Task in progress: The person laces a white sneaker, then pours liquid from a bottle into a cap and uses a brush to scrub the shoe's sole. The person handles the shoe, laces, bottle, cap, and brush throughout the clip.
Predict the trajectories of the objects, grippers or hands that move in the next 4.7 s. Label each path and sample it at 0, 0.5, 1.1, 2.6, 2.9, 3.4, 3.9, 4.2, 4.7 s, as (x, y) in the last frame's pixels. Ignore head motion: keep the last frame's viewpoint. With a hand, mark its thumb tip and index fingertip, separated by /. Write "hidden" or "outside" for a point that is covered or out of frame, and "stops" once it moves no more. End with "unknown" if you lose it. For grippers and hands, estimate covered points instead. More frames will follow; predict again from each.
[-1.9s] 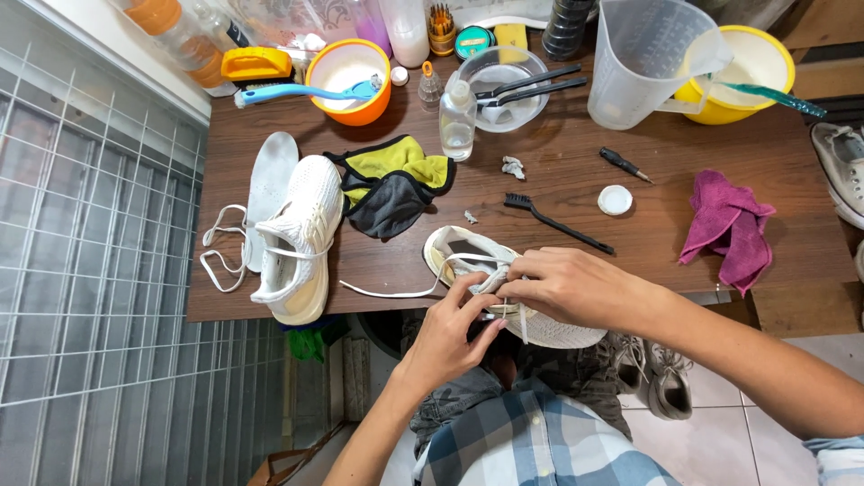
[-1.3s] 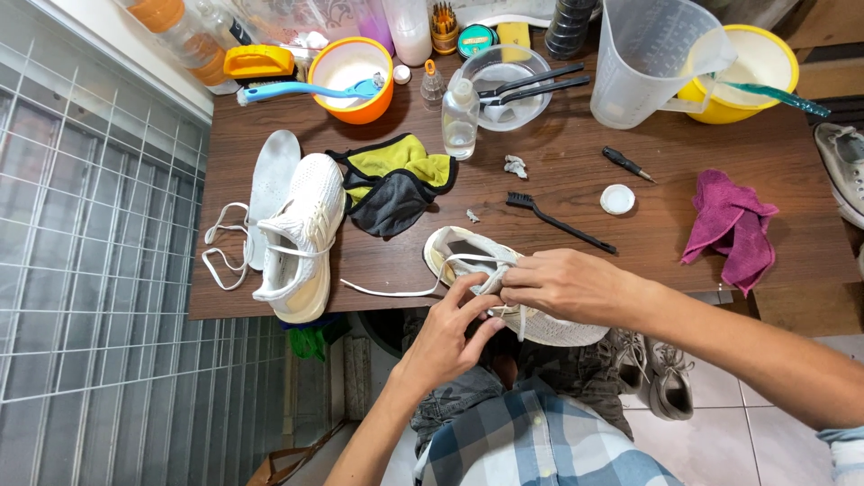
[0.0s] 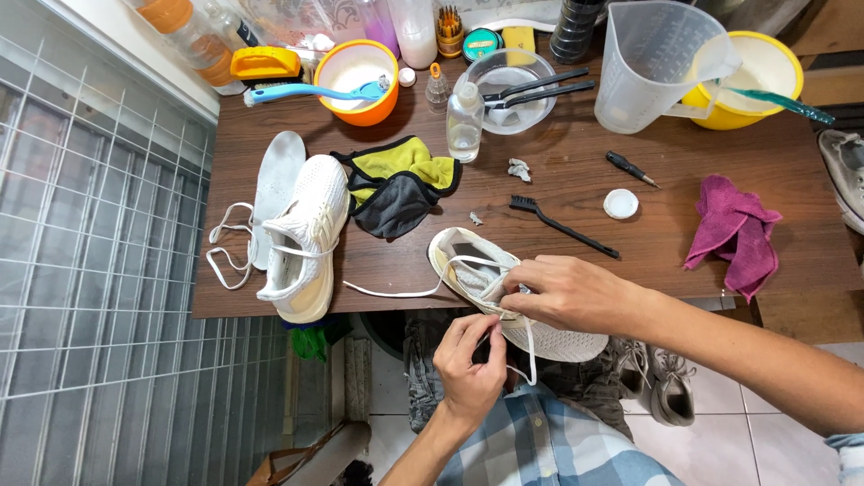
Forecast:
white knit sneaker: (513, 297) (511, 297) (523, 298) (513, 304) (514, 308) (510, 320) (500, 309) stops
white shoelace: (499, 309) (495, 304) (516, 296) (538, 292) (538, 291) (535, 314) (503, 311) (501, 300) (498, 302)
left hand: (493, 323)/(496, 317) (495, 322)/(490, 307) (483, 311)/(499, 313) (487, 315)/(486, 317) (488, 314)/(484, 320) (508, 289)/(482, 248) (491, 270)/(495, 249) (460, 270)/(461, 246) (343, 277)/(313, 273)
right hand: (513, 310)/(509, 304) (513, 308)/(508, 307) (557, 258)/(545, 260) (799, 113)/(770, 123) (802, 110)/(784, 113) (761, 215)/(738, 185) (515, 305)/(509, 276) (512, 294)/(517, 270) (611, 260)/(598, 240)

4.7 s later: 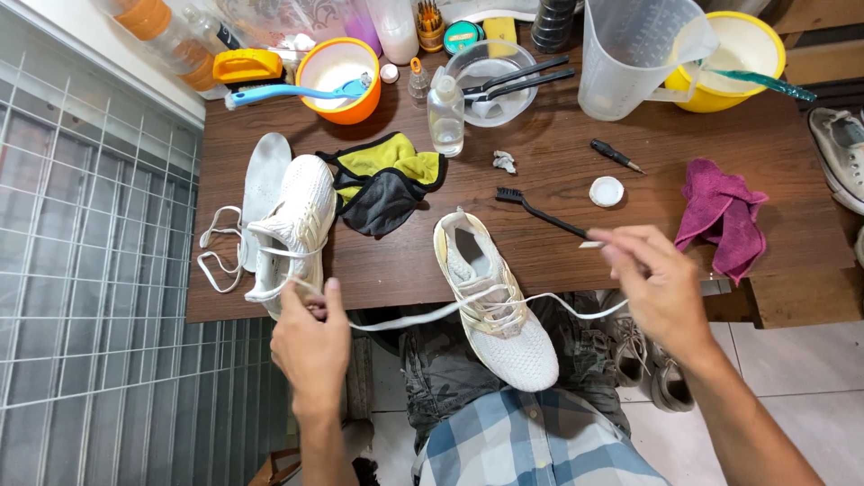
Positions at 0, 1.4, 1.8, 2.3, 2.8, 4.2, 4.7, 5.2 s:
white shoelace: (491, 302) (513, 300) (512, 301) (509, 304) (506, 294) (492, 294) stops
left hand: (335, 282)/(305, 280) (502, 290)/(507, 278) (499, 292)/(500, 285) (502, 291)/(504, 289) (497, 283)/(499, 286) (466, 278)/(473, 267) (476, 268)/(471, 269) (453, 266)/(444, 273)
right hand: (603, 256)/(589, 236) (520, 285)/(517, 290) (518, 287)/(516, 291) (517, 290)/(515, 295) (498, 299)/(502, 283) (518, 279)/(508, 274) (501, 283)/(507, 280) (504, 279)/(507, 283)

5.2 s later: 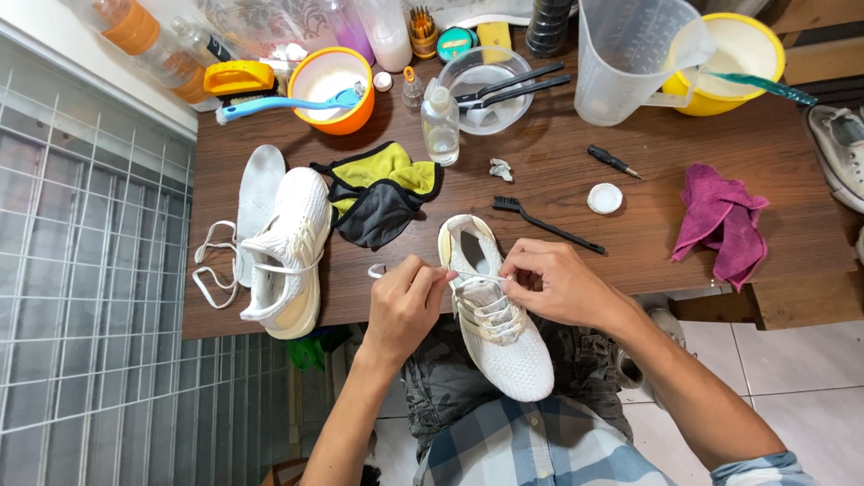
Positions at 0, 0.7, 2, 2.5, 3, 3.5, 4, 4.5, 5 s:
white shoelace: (486, 292) (482, 286) (471, 280) (467, 298) (467, 297) (464, 285) (477, 305) stops
left hand: (451, 268)/(442, 275) (449, 284)/(462, 274) (474, 298)/(492, 305) (452, 301)/(476, 311) (437, 311)/(443, 313) (427, 325)/(427, 312) (475, 322)/(475, 300) (471, 308)/(468, 301) (459, 301)/(463, 299)
right hand: (503, 279)/(507, 283) (501, 252)/(490, 244) (459, 280)/(471, 254) (460, 305)/(442, 291) (480, 304)/(443, 292) (510, 257)/(486, 246) (481, 318)/(475, 310) (492, 299)/(484, 291) (490, 293)/(488, 293)

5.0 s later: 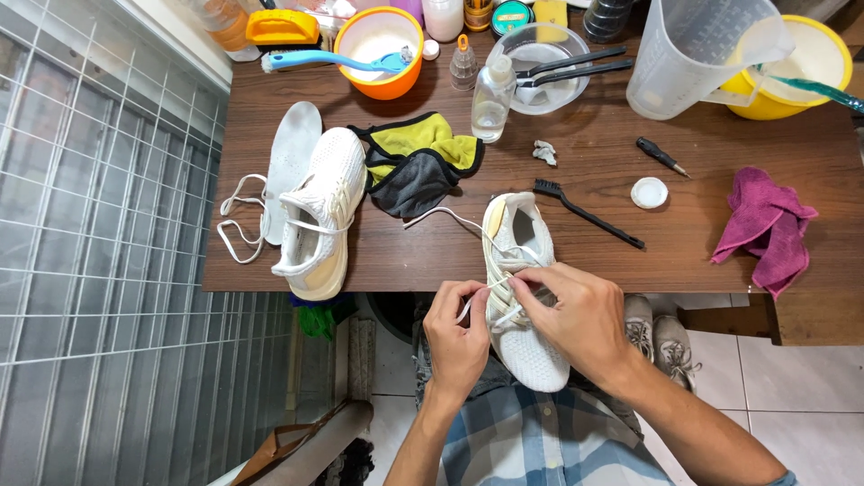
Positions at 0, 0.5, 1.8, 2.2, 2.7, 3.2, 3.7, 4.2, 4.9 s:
white knit sneaker: (521, 293) (520, 292) (524, 298) (525, 303) (529, 303) (532, 307) (527, 304) (525, 302) (535, 298)
white shoelace: (501, 289) (500, 288) (504, 290) (507, 292) (533, 277) (545, 280) (503, 296) (508, 294) (530, 288)
left hand: (485, 287)/(489, 286) (491, 289)/(494, 288) (497, 290)/(499, 288) (509, 291)/(502, 283) (500, 297)/(503, 303) (502, 304)/(507, 295) (494, 292)/(503, 295) (494, 293)/(504, 297) (492, 276)/(512, 248)
right hand: (518, 281)/(516, 282) (511, 287)/(512, 283) (521, 294)/(511, 287) (520, 294)/(516, 295) (679, 156)/(679, 155) (814, 140)/(793, 139) (513, 293)/(518, 293) (518, 299)/(531, 298) (563, 299)/(573, 300)

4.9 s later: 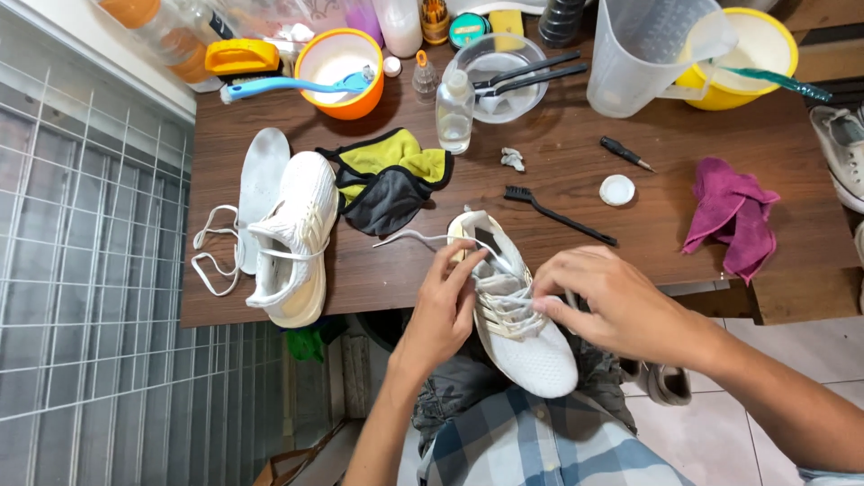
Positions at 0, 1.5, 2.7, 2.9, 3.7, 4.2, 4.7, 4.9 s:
white knit sneaker: (510, 305) (507, 312) (498, 313) (496, 313) (494, 317) (478, 314) stops
white shoelace: (506, 296) (513, 279) (500, 283) (496, 280) (493, 281) (482, 285) (484, 285) (490, 282)
left hand: (470, 286)/(487, 257) (499, 288)/(516, 300) (486, 281)/(504, 283) (490, 278)/(504, 290) (494, 279)/(501, 278) (488, 292)/(494, 291) (487, 285)/(486, 285) (490, 280)/(476, 250)
right hand: (538, 304)/(547, 304) (534, 243)/(530, 227) (529, 264)/(532, 222) (508, 283)/(492, 269) (504, 274)/(503, 271) (496, 288)/(497, 290) (498, 277)/(499, 279) (500, 270)/(503, 269)

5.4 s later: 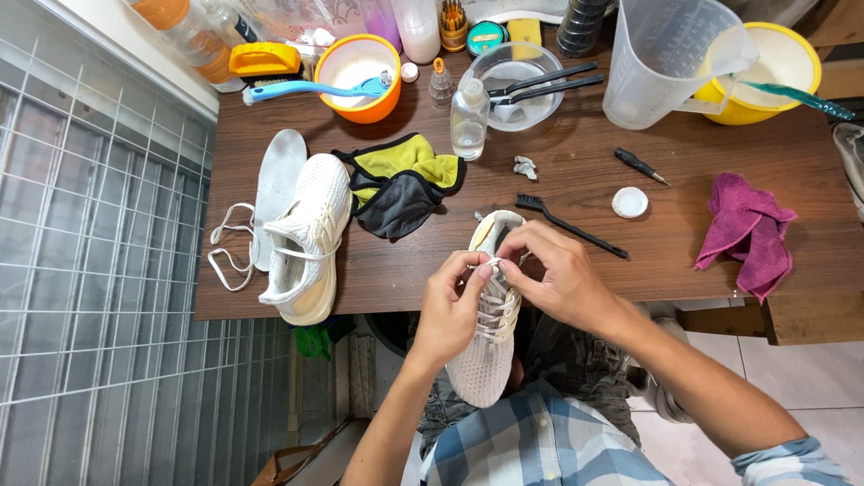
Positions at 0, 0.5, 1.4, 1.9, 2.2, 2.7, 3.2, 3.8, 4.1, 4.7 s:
white shoelace: (495, 277) (494, 274) (502, 275) (498, 277) (494, 284) (489, 287) (486, 285) (499, 329) stops
left hand: (488, 265)/(495, 264) (490, 261)/(494, 255) (495, 267)/(499, 266) (491, 280)/(488, 267) (482, 278)/(486, 266) (471, 277)/(477, 272) (474, 277)/(475, 275) (476, 295)/(498, 278) (462, 289)/(494, 243) (467, 308)/(476, 236)
right hand: (501, 260)/(504, 256) (498, 268)/(497, 263) (511, 256)/(510, 257) (519, 248)/(522, 230) (509, 270)/(496, 261) (493, 287)/(496, 279) (492, 290)/(496, 278) (503, 305)/(507, 284) (497, 309)/(506, 290) (480, 326)/(508, 298)

